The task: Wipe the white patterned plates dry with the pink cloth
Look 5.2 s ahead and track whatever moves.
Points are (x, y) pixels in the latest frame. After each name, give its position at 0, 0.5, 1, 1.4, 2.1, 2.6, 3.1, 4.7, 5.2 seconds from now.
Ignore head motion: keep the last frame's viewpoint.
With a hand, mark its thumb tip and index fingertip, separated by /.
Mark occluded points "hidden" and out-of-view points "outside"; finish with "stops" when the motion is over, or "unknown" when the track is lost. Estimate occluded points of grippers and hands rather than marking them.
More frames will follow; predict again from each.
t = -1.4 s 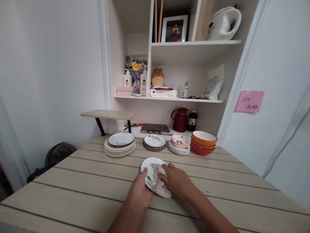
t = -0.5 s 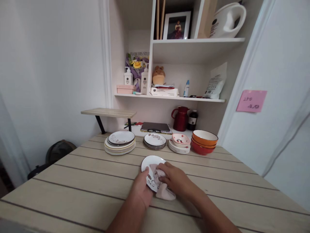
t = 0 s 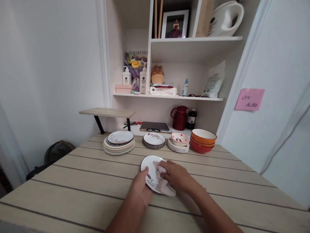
pink cloth: (164, 181) (157, 182) (167, 193) (160, 177) (157, 182) (165, 190) (161, 175) (159, 179) (163, 192)
right hand: (164, 176)/(158, 168) (157, 178)/(149, 169) (165, 185)/(158, 178) (160, 171)/(156, 165) (158, 178)/(152, 171) (164, 185)/(157, 178) (163, 169)/(162, 165) (159, 174)/(158, 168) (162, 186)/(159, 179)

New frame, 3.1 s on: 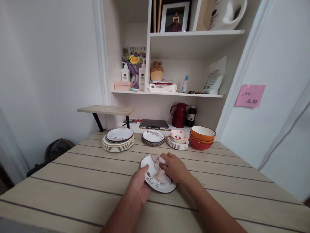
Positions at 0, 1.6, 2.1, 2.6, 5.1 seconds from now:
pink cloth: (160, 171) (158, 175) (162, 188) (159, 175) (158, 185)
right hand: (162, 165)/(161, 161) (158, 170)/(156, 165) (161, 182)/(157, 176) (159, 170)/(159, 165) (158, 179)/(156, 173)

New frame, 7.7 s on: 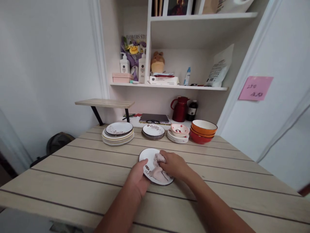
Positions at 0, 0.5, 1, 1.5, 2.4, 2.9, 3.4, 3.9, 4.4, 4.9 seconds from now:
pink cloth: (159, 170) (155, 168) (163, 180) (155, 167) (156, 170) (170, 182) (154, 177) (161, 172) (167, 157) (161, 164)
right hand: (161, 163)/(161, 160) (156, 163)/(154, 158) (166, 173)/(164, 170) (157, 161)/(156, 157) (158, 165)/(155, 160) (171, 172)/(167, 171) (154, 171)/(150, 166) (160, 165)/(160, 161) (167, 148)/(162, 140) (164, 155)/(162, 138)

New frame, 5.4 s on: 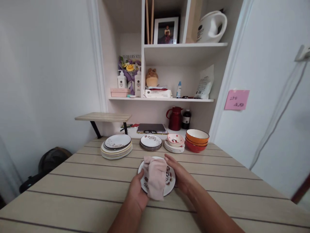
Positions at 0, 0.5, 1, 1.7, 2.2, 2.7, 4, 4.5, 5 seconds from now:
white patterned plate: (156, 177) (161, 180) (161, 185) (159, 187) (162, 184) (162, 184) (166, 183) stops
pink cloth: (156, 177) (155, 181) (154, 186) (155, 193) (156, 190) (169, 190) (164, 184) (164, 181) (157, 188)
right hand: (166, 158)/(163, 155) (166, 171)/(161, 172) (167, 178)/(163, 176) (167, 182)/(160, 178) (169, 181)/(168, 179) (174, 178)/(163, 174) (177, 179)/(167, 174) (176, 178)/(170, 172) (173, 180)/(168, 177)

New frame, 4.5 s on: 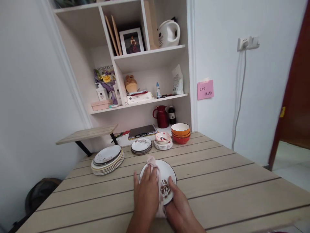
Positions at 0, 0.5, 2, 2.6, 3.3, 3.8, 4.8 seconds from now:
white patterned plate: (158, 183) (157, 185) (146, 168) (144, 169) (151, 175) (147, 168) (152, 177)
pink cloth: (155, 183) (150, 192) (149, 192) (144, 192) (144, 195) (144, 197) (145, 199)
left hand: (154, 179)/(157, 168) (144, 189)/(151, 178) (135, 167)/(137, 162) (133, 168)/(132, 164) (138, 171)/(138, 164) unknown
right hand: (165, 176)/(159, 173) (162, 180)/(158, 178) (151, 158)/(150, 157) (149, 164)/(148, 156) (153, 161)/(153, 155) (152, 160)/(154, 153) (152, 162)/(153, 156)

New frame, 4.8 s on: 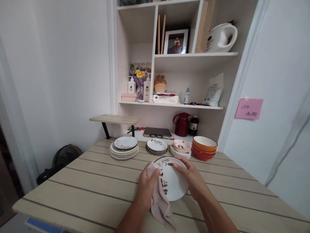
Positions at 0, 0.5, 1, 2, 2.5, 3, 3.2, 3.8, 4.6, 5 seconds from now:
white patterned plate: (170, 179) (165, 172) (161, 169) (165, 172) (163, 168) (172, 182) (170, 180) (166, 168) (175, 185) (168, 173)
right hand: (174, 164)/(174, 159) (175, 162)/(176, 156) (171, 163)/(170, 156) (173, 163)/(174, 157) (173, 161)/(174, 155) (176, 167)/(171, 157) (174, 165)/(173, 158) (175, 162)/(180, 155) (177, 167)/(173, 157) (176, 161)/(176, 156)

